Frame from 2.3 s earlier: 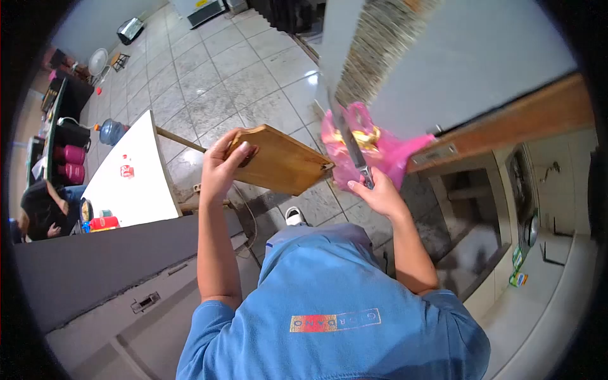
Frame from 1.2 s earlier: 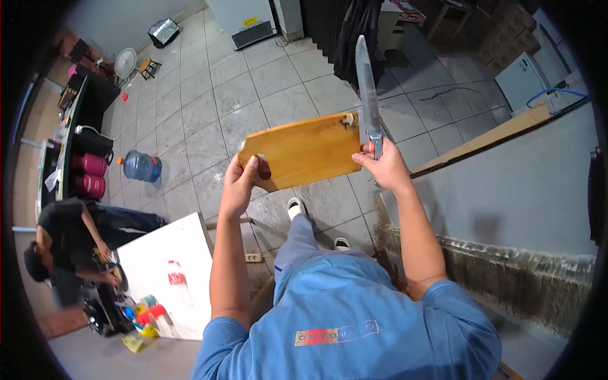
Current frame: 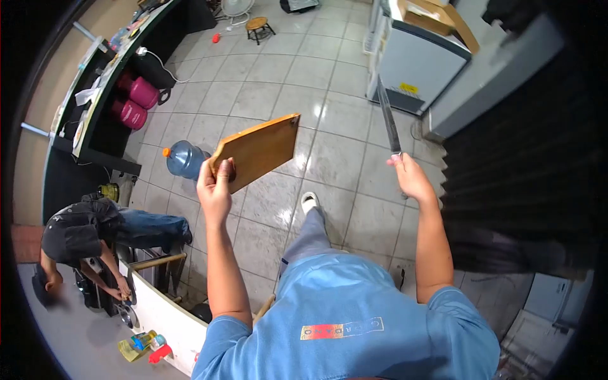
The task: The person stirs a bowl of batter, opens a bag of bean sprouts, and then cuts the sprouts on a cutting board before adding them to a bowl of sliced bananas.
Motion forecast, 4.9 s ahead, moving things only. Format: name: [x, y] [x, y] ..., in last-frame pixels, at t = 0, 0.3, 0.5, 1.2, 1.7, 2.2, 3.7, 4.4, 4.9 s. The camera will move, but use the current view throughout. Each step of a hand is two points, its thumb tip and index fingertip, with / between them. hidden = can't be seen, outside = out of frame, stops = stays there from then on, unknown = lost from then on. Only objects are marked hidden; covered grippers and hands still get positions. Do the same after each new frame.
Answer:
wooden cutting board: [258, 151] [239, 91] [240, 64] [207, 26] [191, 12] [174, 10] [154, 23] stops
large kitchen knife: [391, 133] [342, 55] [331, 34] outside outside outside [156, 5] [157, 5] [150, 11]
left hand: [224, 161]/[225, 156] [209, 85]/[210, 85] [212, 56]/[213, 56] [188, 22]/[189, 24] [177, 9]/[177, 11] [164, 8]/[164, 10] [144, 24]/[146, 24] [146, 25]/[144, 28] [151, 21]/[144, 25]
right hand: [394, 156]/[394, 161] [356, 80]/[359, 89] [340, 56]/[345, 64] outside/[261, 2] outside outside [167, 4]/[167, 5] [167, 6]/[167, 6] [160, 12]/[159, 12]

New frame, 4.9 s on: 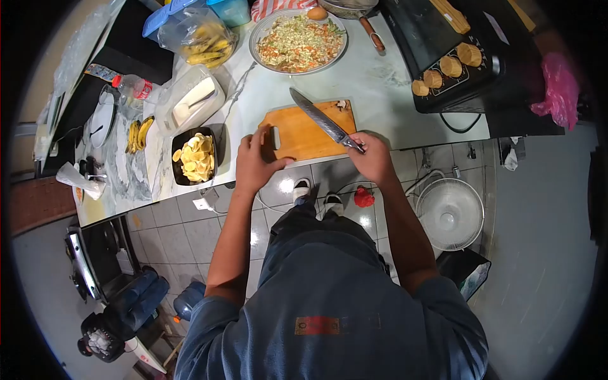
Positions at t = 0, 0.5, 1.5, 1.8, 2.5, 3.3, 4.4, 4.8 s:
large kitchen knife: [329, 124] [302, 106] [290, 92] [226, 94] stops
left hand: [287, 158]/[262, 130] [292, 156]/[261, 115] [247, 122]/[238, 113] [185, 127]/[181, 125] [164, 128]/[166, 138] stops
right hand: [352, 147]/[352, 138] [340, 126]/[343, 116] [320, 96]/[321, 83] [256, 81]/[258, 72] [210, 99]/[214, 89] [197, 93]/[202, 94] stops

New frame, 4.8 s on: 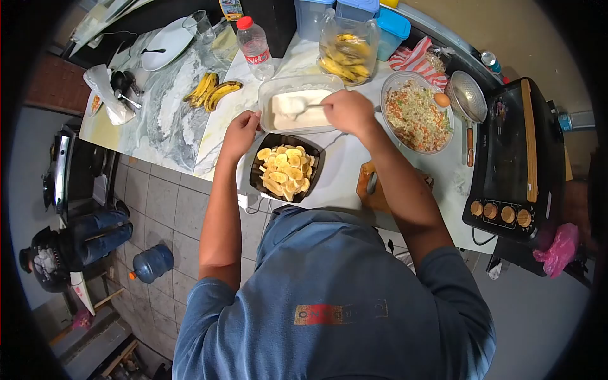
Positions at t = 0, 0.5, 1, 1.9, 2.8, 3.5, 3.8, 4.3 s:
metal spoon: [312, 105] [324, 100] [327, 99] [318, 100] [323, 104] [326, 112] [320, 113] [329, 102]
right hand: [332, 109]/[328, 112] [341, 105]/[336, 108] [340, 101]/[338, 104] [331, 103]/[328, 106] [337, 103]/[337, 104] [343, 105]/[342, 109] [338, 108]/[338, 111] [345, 101]/[344, 105]

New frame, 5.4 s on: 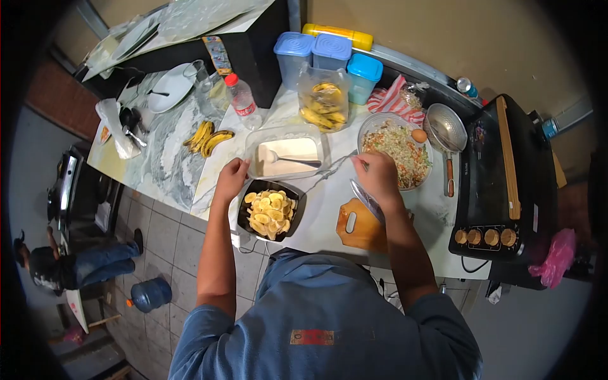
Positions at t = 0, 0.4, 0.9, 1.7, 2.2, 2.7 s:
left hand: [248, 159]/[246, 172] [258, 151]/[248, 161] [357, 182]/[351, 186] [350, 209]/[352, 205] [332, 197]/[329, 200] [346, 195]/[343, 186]
right hand: [354, 160]/[358, 159] [401, 190]/[406, 185] [470, 247]/[461, 247] [419, 250]/[424, 242] [411, 249]/[413, 244] [492, 295]/[486, 295]

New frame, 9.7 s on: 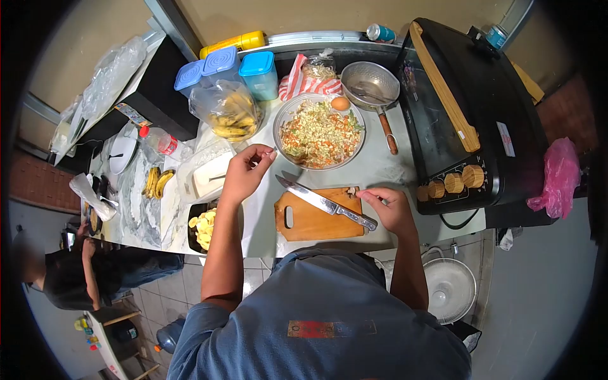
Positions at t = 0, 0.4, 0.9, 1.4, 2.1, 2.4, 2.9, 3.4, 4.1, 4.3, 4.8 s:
red and white striped plastic bag: [305, 82] [305, 82] [305, 82] [305, 82] [305, 82] [305, 82] [305, 82] [305, 82] [305, 82] [321, 84] [312, 90]
left hand: [273, 155]/[272, 154] [271, 152]/[271, 152] [271, 157]/[271, 157] [276, 156]/[275, 154] [272, 162]/[271, 160] [271, 163]/[270, 161] [279, 167]/[279, 164] [261, 181]/[261, 177] [293, 106]/[290, 105] [316, 74]/[311, 64] [319, 61]/[314, 60]
right hand: [363, 200]/[363, 196] [368, 190]/[368, 188] [379, 196]/[379, 195] [377, 209]/[376, 207] [348, 199]/[348, 195] [349, 200]/[350, 197] [362, 215]/[362, 201] [309, 305]/[304, 289] [351, 189]/[350, 178] [352, 172]/[350, 163] [366, 170]/[364, 164]

